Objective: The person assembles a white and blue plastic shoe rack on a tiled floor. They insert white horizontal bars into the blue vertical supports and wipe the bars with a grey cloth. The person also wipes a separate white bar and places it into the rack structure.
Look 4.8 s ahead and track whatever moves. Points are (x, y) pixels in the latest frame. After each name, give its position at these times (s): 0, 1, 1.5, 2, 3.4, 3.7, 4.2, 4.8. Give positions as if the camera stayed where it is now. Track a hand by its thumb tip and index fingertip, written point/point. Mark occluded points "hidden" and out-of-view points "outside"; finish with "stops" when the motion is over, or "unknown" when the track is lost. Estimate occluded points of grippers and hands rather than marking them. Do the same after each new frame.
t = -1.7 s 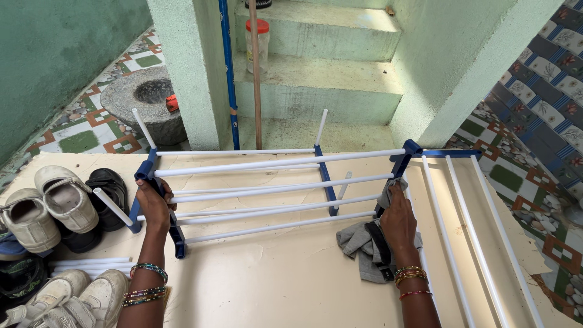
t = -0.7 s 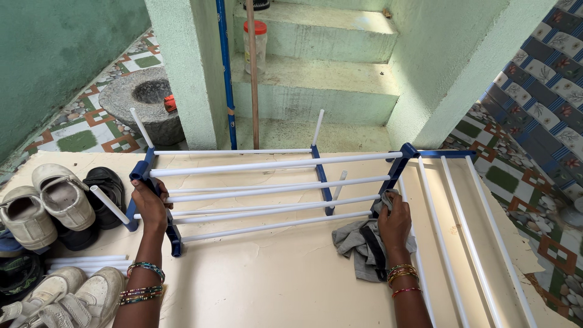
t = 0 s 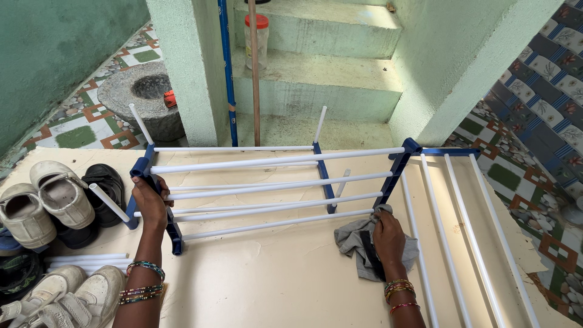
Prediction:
grey cloth: (371, 244) (369, 244) (369, 243) (369, 242) (373, 227) (312, 234) (279, 234) (226, 252)
left hand: (131, 177)/(163, 188) (130, 177)/(163, 187) (130, 179)/(162, 189) (127, 176)/(161, 187) (137, 178)/(170, 188) (137, 179)/(169, 190) (142, 181)/(176, 193) (141, 183)/(177, 183)
right hand: (381, 221)/(378, 214) (384, 228)/(378, 223) (375, 226)/(372, 219) (377, 222)/(374, 217) (335, 189)/(334, 175) (246, 202)/(244, 188) (278, 198)/(275, 185) (186, 209)/(179, 196)

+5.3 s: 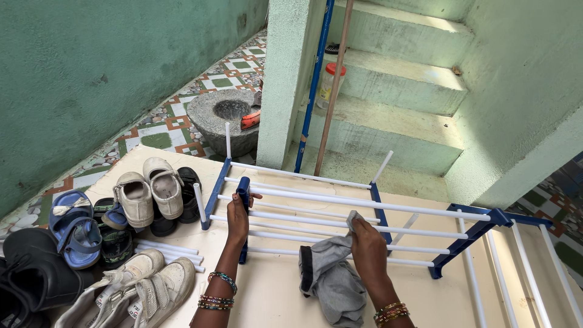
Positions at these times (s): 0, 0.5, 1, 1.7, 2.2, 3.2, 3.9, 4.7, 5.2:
grey cloth: (334, 276) (310, 274) (354, 277) (369, 288) (322, 263) (409, 285) (356, 283) (294, 269) (294, 268)
left hand: (233, 193)/(255, 203) (233, 194)/(254, 202) (229, 194)/(248, 207) (230, 193)/(249, 206) (235, 194)/(253, 205) (229, 196)/(247, 209) (236, 194)/(254, 206) (254, 196)/(257, 207) (251, 222)/(241, 215)
right hand: (354, 232)/(353, 220) (272, 226)/(263, 207) (418, 243)/(417, 227) (397, 232)/(394, 222) (290, 223)/(284, 209) (479, 231)/(477, 212) (301, 239)/(294, 228) (288, 209)/(284, 200) (312, 190)/(316, 189)

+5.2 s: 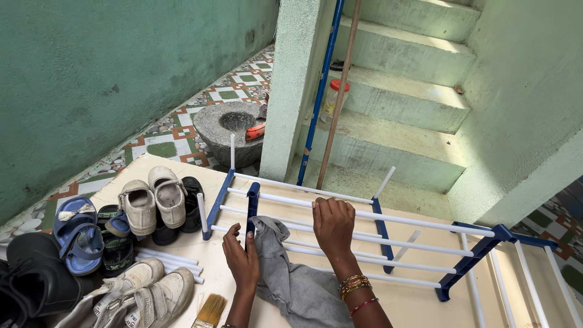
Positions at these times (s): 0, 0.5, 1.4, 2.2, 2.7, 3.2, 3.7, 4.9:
grey cloth: (293, 281) (296, 289) (289, 291) (287, 295) (287, 293) (287, 294) (285, 294) (284, 302)
left hand: (252, 232)/(242, 225) (262, 244)/(255, 248) (247, 223)/(248, 203) (248, 239)/(249, 221) (248, 223)/(244, 209) (245, 234)/(249, 213) (251, 234)/(251, 214) (249, 248)/(247, 227)

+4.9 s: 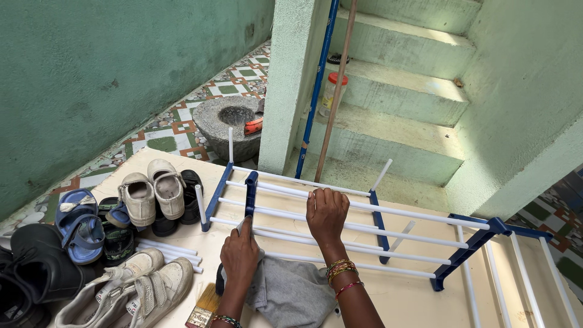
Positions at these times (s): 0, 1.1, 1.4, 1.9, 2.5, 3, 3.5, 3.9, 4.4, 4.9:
grey cloth: (282, 289) (286, 291) (285, 290) (284, 287) (285, 290) (284, 294) (285, 294) (286, 297) (288, 295) (286, 302)
left hand: (248, 238)/(246, 218) (246, 254)/(242, 239) (248, 243)/(247, 227) (248, 240)/(247, 225) (249, 250)/(244, 235) (248, 255)/(243, 236) (248, 258)/(244, 237) (250, 281)/(245, 265) (249, 262)/(246, 256) (244, 267)/(243, 258)

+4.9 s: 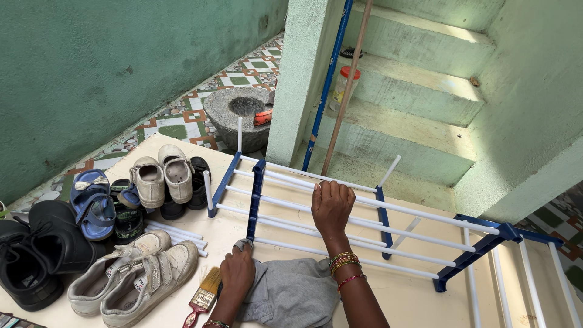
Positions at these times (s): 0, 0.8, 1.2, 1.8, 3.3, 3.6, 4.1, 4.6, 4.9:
blue and white four-bar rack shelf: (364, 229) (364, 229) (363, 231) (353, 240) (345, 210) (331, 196) (404, 186) (422, 190) (383, 181)
grey cloth: (286, 292) (284, 294) (288, 294) (305, 289) stops
left hand: (247, 255)/(246, 247) (246, 259)/(247, 243) (260, 262)/(258, 259) (248, 207)/(232, 195) (120, 189)/(174, 170) (189, 193)/(175, 175) (262, 180)/(282, 180) (308, 243)/(306, 209) (313, 255)/(310, 218)
right hand: (316, 186)/(322, 190) (316, 187)/(321, 191) (315, 188)/(320, 192) (304, 211)/(310, 198) outside/(566, 303) (490, 267)/(490, 258) (553, 271)/(555, 261) (558, 282)/(562, 276) (512, 258)/(514, 247)

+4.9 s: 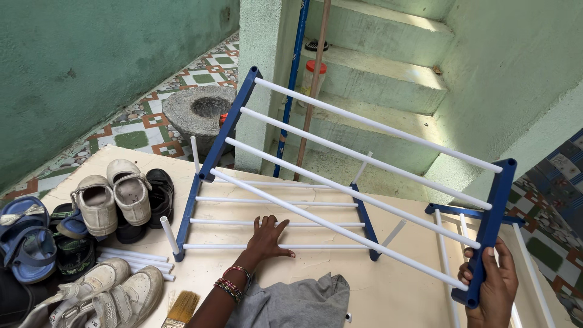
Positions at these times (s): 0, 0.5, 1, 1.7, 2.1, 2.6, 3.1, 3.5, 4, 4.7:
blue and white four-bar rack shelf: (358, 179) (303, 174) (294, 164) (267, 143) (285, 147) (297, 189) (292, 185) stops
left hand: (293, 261)/(287, 222) (149, 225)/(193, 195) (136, 201)/(154, 195) (109, 210)/(131, 194) (110, 210)/(141, 192) (145, 212)/(157, 207) (151, 211)/(161, 207) stops
right hand: (489, 248)/(489, 236) (427, 206)/(421, 198) (442, 180)/(416, 177) (388, 234)/(388, 233) (393, 242)/(396, 231) (424, 220)/(421, 214) (416, 211)/(410, 205) stops

